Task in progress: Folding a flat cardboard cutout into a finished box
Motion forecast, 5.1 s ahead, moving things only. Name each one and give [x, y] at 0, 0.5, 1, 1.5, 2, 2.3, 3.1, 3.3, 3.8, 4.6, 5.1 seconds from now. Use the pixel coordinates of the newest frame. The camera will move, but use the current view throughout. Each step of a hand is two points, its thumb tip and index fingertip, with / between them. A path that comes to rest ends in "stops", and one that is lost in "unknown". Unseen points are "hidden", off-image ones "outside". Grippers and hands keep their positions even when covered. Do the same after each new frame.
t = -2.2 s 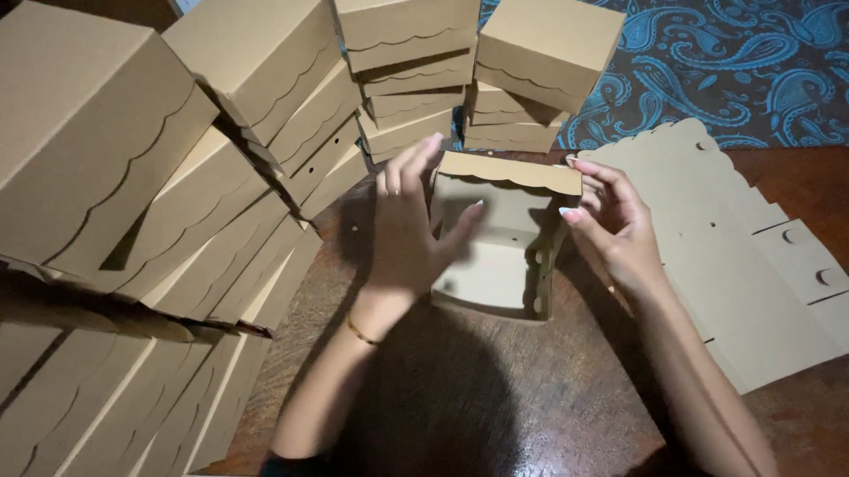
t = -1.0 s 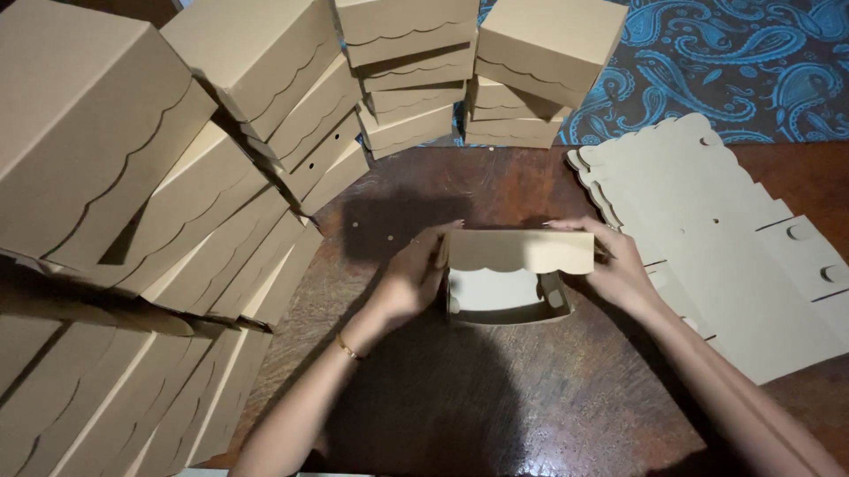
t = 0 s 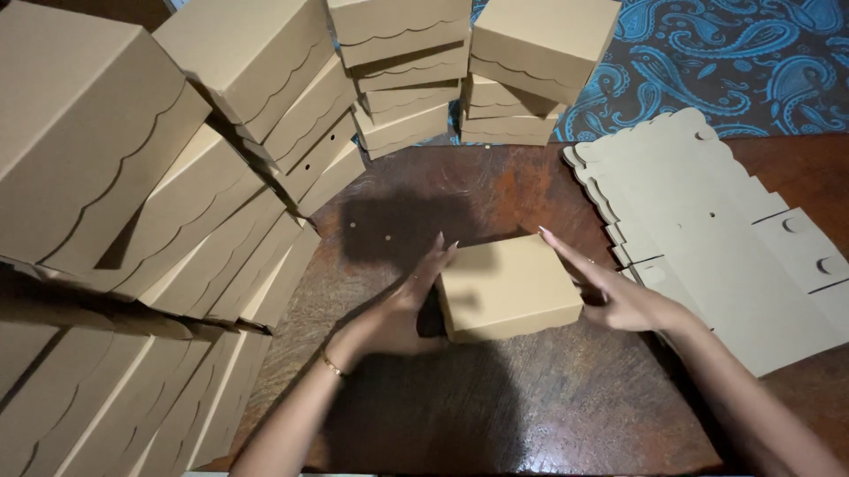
brown cardboard box with scalloped lid: [508, 286] [503, 291] [471, 270] [468, 273] [457, 263] [457, 259] [462, 264] [461, 266] [470, 272] stops
left hand: [446, 346]/[459, 246] [454, 331]/[444, 239] [414, 276]/[408, 225] [411, 275]/[414, 253] [412, 261]/[401, 245] [415, 248]/[416, 250] [413, 270]/[404, 225] [404, 267]/[400, 220] [437, 345]/[394, 235] [436, 291]/[400, 235] [426, 282]/[403, 239]
right hand: [581, 315]/[538, 231] [557, 317]/[539, 234] [533, 271]/[523, 230] [527, 279]/[518, 238] [517, 264]/[502, 232] [515, 249]/[500, 221] [523, 248]/[510, 233] [523, 243]/[510, 231] [532, 243]/[511, 222] [535, 242]/[523, 224] [535, 243]/[521, 227]

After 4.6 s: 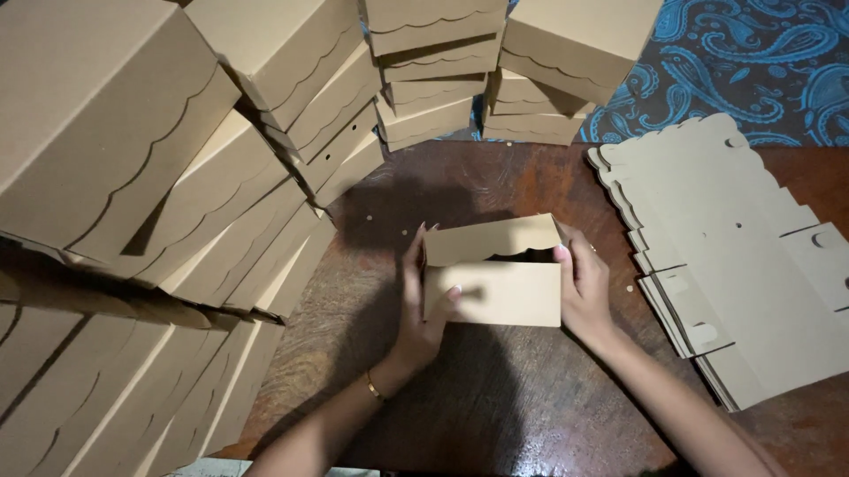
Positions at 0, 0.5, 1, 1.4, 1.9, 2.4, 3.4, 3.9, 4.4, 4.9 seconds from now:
brown cardboard box with scalloped lid: [492, 272] [492, 274] [498, 272] [492, 265] [487, 265] [478, 265] [497, 240] [503, 237] [500, 239] [499, 231]
left hand: [459, 291]/[423, 232] [447, 281]/[425, 236] [483, 319]/[430, 239] [469, 293]/[427, 240] [461, 289]/[421, 230] [450, 293]/[417, 227] [514, 273]/[511, 242] [530, 260]/[531, 227] [533, 259]/[536, 239] [533, 265]/[546, 249]
right hand: [561, 245]/[548, 227] [560, 247]/[546, 229] [566, 249]/[550, 230] [568, 256]/[544, 232] [558, 243]/[540, 219] [525, 296]/[536, 220] [553, 263]/[559, 263] [559, 260]/[558, 254] [545, 270]/[558, 252] [544, 282]/[543, 206]

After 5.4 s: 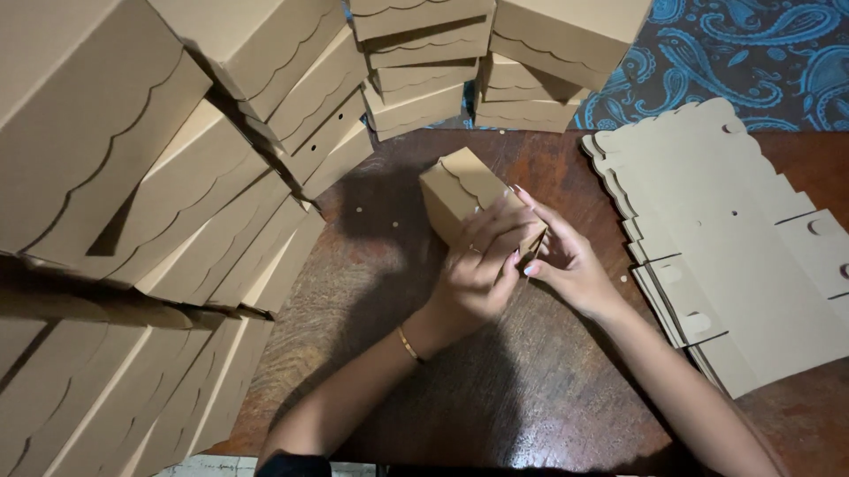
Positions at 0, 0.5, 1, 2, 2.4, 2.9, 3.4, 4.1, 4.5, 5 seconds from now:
brown cardboard box with scalloped lid: [479, 212] [456, 207] [459, 218] [463, 241] [462, 245] [461, 244] [462, 249] [466, 254] [461, 247] [461, 248]
left hand: [516, 251]/[533, 231] [503, 237]/[515, 206] [518, 250]/[524, 204] [517, 260]/[525, 216] [515, 269]/[524, 218] [515, 273]/[504, 212] [512, 275]/[507, 212] [518, 285]/[520, 217] [510, 276]/[507, 218] [512, 274]/[506, 215]
right hand: [521, 269]/[526, 196] [511, 246]/[526, 233] [522, 240]/[536, 226] [521, 240]/[538, 225] [524, 247]/[533, 222] [523, 243]/[536, 230] [527, 244]/[529, 239] [522, 247]/[536, 242] [524, 244]/[535, 240] [527, 245]/[542, 240]

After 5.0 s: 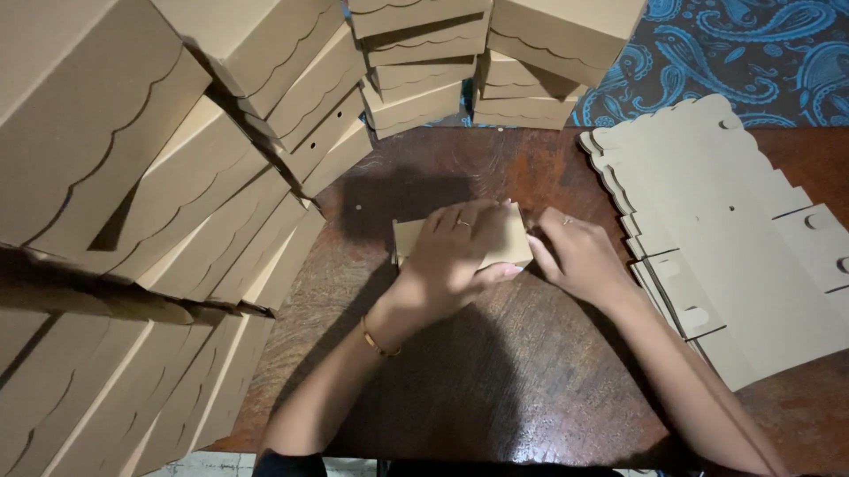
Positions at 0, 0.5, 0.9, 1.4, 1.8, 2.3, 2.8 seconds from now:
brown cardboard box with scalloped lid: [462, 244] [463, 248] [489, 233] [513, 220] [511, 217] [634, 43] outside
left hand: [512, 269]/[507, 209] [517, 273]/[515, 210] [460, 272]/[468, 192] [488, 258]/[471, 189] [474, 245]/[466, 180] [476, 231]/[465, 191] [476, 230]/[463, 191]
right hand: [527, 240]/[542, 235] [522, 253]/[536, 256] [549, 228]/[561, 229] [548, 256]/[559, 179] [553, 260]/[550, 179] [661, 117]/[742, 36] [579, 42]/outside

